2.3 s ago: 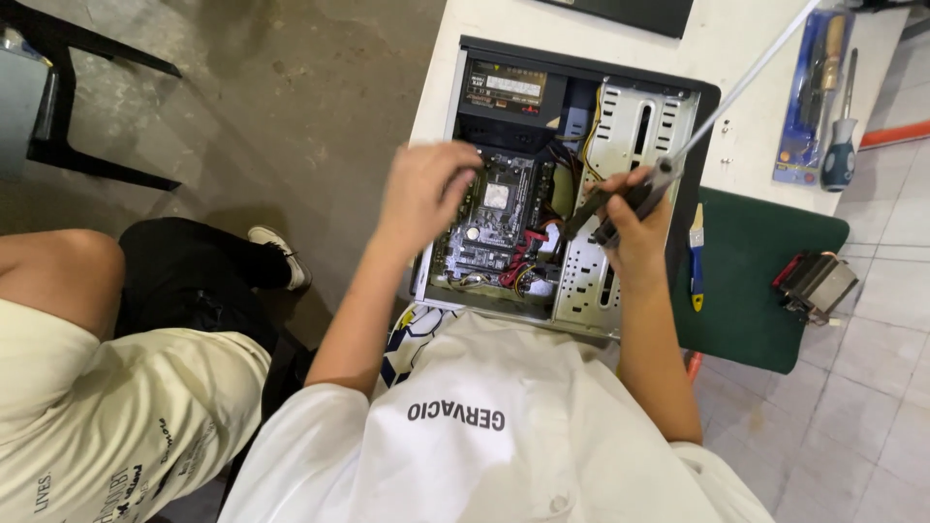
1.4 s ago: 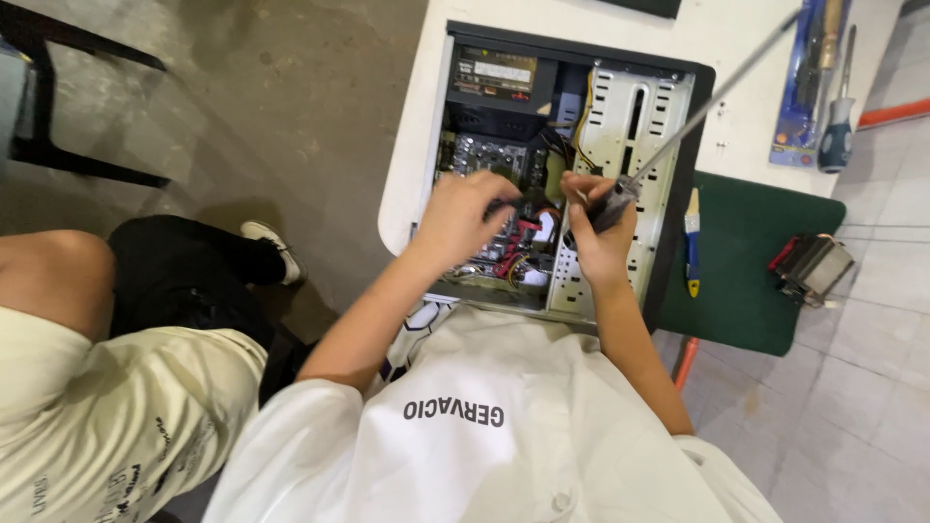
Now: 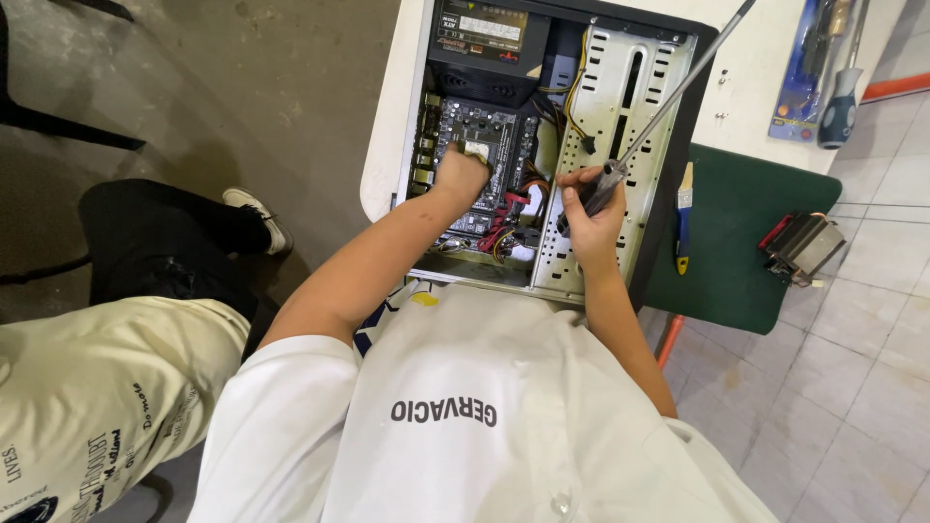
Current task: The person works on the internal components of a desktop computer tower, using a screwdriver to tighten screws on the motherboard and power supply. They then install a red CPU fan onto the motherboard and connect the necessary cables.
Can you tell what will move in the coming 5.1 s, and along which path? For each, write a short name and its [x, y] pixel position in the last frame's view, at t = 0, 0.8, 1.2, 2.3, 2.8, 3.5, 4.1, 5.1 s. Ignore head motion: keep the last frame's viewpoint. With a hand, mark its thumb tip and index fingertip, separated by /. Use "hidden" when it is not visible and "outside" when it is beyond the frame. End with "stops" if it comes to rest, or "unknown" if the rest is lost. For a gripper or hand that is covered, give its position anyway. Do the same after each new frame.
long screwdriver with black handle: [616, 169] [615, 167] [614, 167] [618, 159] [680, 208] [775, 342] [788, 312] [675, 224]
left hand: [466, 179]/[470, 184] [466, 176]/[471, 180] [464, 176]/[469, 180] [356, 110]/[363, 103] [534, 105]/[540, 102] [721, 114]/[726, 88] [771, 111]/[770, 100] [648, 88]/[627, 77]
right hand: [568, 185]/[582, 182] [566, 184]/[581, 179] [565, 185]/[582, 179] [571, 174]/[587, 170] [635, 211]/[644, 201] [755, 333]/[755, 331] [769, 315]/[764, 302] [668, 243]/[686, 213]

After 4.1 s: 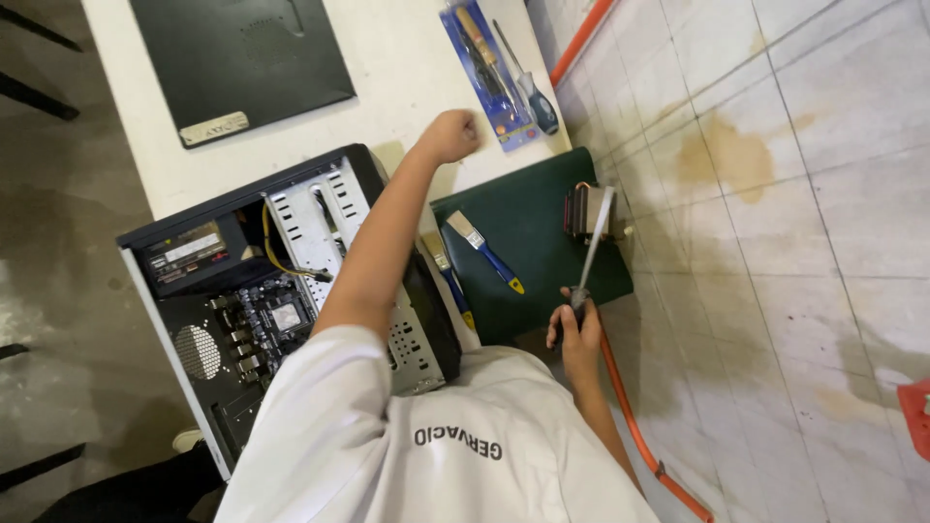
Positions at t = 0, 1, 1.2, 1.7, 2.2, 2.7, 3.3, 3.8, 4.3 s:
long screwdriver with black handle: [581, 291] [371, 318] [376, 328] [370, 376] [361, 393] [344, 366] [324, 378] [349, 305] [363, 297]
small metal screw: hidden [167, 305] [167, 327] [191, 385] [180, 405] [111, 391] [71, 407] [157, 326] [126, 356]
left hand: [476, 145]/[471, 138] [159, 304]/[148, 301] [163, 327]/[148, 324] [185, 386]/[174, 375] [176, 411]/[165, 398] [109, 390]/[97, 390] [70, 410]/[67, 395] [159, 328]/[151, 322] [136, 362]/[143, 344]
right hand: [566, 304]/[562, 293] [379, 334]/[369, 307] [385, 341]/[372, 313] [380, 400]/[373, 365] [371, 412]/[362, 382] [350, 372]/[347, 350] [330, 404]/[341, 364] [401, 315]/[415, 290] [416, 285]/[400, 290]

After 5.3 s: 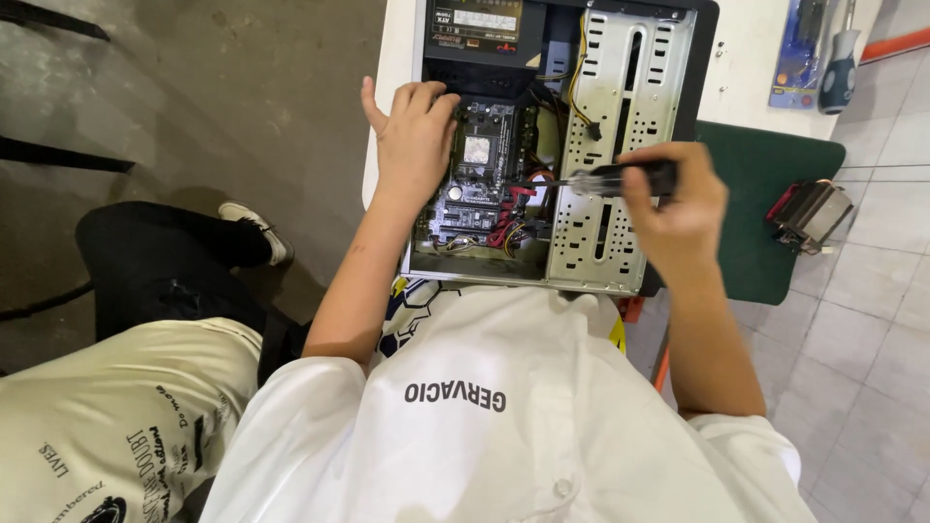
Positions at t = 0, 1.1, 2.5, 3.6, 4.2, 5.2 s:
long screwdriver with black handle: [578, 182] [535, 181] [507, 172] [513, 177] [514, 181] [524, 182]
left hand: [447, 122]/[455, 102] [461, 138]/[464, 124] [528, 202]/[526, 159] [515, 188]/[535, 162] [537, 221]/[532, 168] [548, 210]/[560, 168]
right hand: [627, 169]/[636, 158] [553, 176]/[563, 164] [519, 192]/[505, 182] [533, 197]/[525, 180] [515, 184]/[533, 167] [550, 205]/[556, 168]

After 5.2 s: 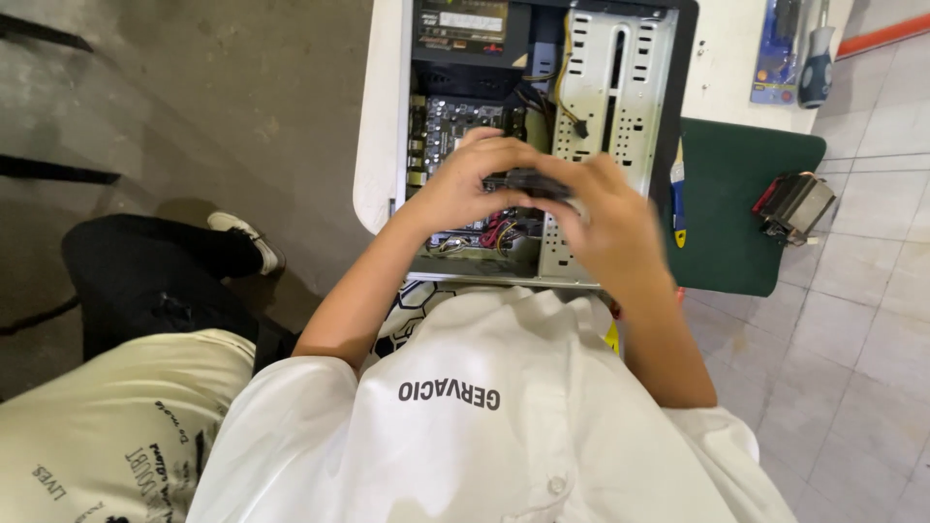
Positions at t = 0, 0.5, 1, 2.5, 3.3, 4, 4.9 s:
long screwdriver with black handle: [511, 180] [888, 324] [847, 385] [842, 212] [773, 178] [636, 173] [504, 196]
small metal screw: hidden hidden hidden [720, 91] [648, 110] [479, 162] hidden
left hand: [536, 207]/[546, 165] [760, 121]/[781, 111] [704, 63]/[709, 61] [717, 84]/[704, 86] [644, 108]/[638, 98] [337, 130]/[322, 89] [458, 156]/[459, 163]
right hand: [538, 201]/[542, 164] outside [912, 448]/[902, 443] outside [875, 224]/[892, 207] [718, 189]/[762, 173] [542, 199]/[558, 184]

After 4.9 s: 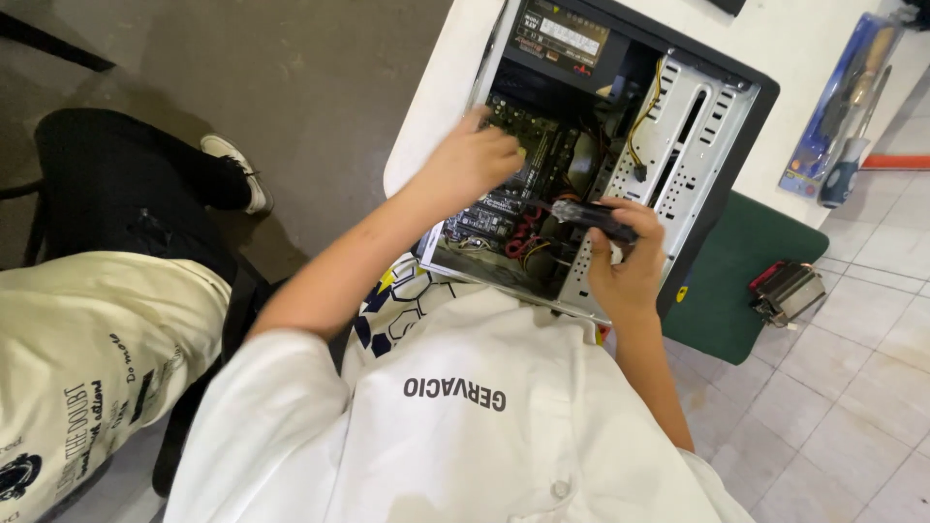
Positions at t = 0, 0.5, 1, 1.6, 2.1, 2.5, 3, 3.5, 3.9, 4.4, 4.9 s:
long screwdriver with black handle: [559, 211] [582, 212] [583, 210] [585, 209] [574, 218] [580, 219] [566, 212] [536, 196] [519, 198] [509, 190] [508, 175]
left hand: [514, 156]/[514, 164] [508, 163]/[513, 156] [509, 161]/[512, 154] [510, 168]/[509, 162] [504, 163]/[502, 161] [505, 168]/[500, 172] [491, 102]/[504, 112] [445, 132]/[471, 127] [451, 129]/[473, 132] [526, 209]/[522, 182] [509, 190]/[519, 164]
right hand: [597, 225]/[617, 215] [621, 231]/[647, 222] [622, 229]/[647, 220] [621, 230]/[646, 221] [612, 237]/[636, 228] [619, 237]/[640, 228] [602, 237]/[626, 226] [565, 221]/[577, 211] [536, 224]/[544, 209] [542, 217]/[543, 149] [501, 201]/[526, 138]

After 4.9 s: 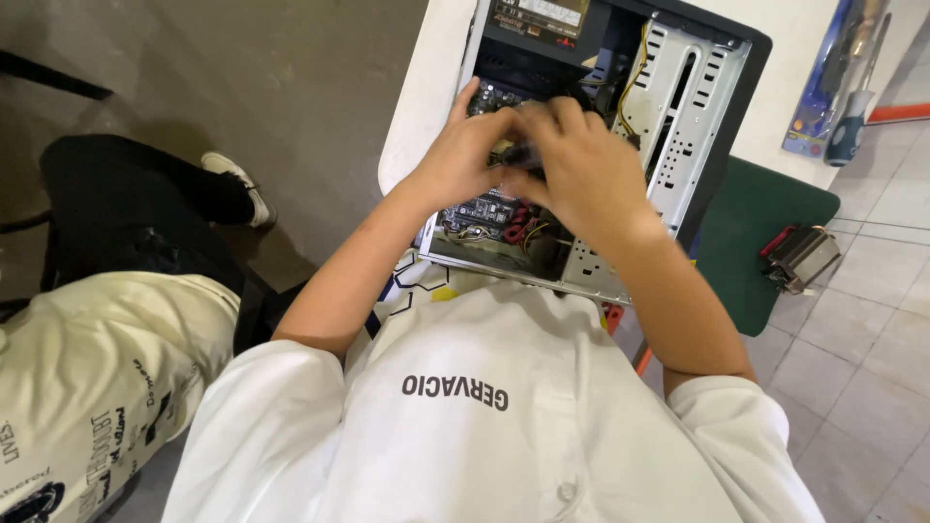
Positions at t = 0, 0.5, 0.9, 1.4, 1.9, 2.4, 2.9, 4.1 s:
long screwdriver with black handle: [509, 155] [499, 154] [522, 151] [505, 155] [507, 145] [507, 150] [523, 154] [529, 177]
left hand: [512, 171]/[519, 144] [512, 168]/[514, 140] [522, 180]/[532, 140] [511, 182]/[515, 155] [515, 172]/[530, 133] [513, 165]/[523, 147] [525, 181]/[525, 146] [493, 152]/[496, 148]
right hand: [504, 182]/[524, 116] [531, 178]/[490, 143] [503, 151]/[556, 154] [519, 162]/[536, 140] [489, 154]/[535, 134] [514, 164]/[534, 140] [506, 176]/[568, 166] [575, 205]/[544, 173]

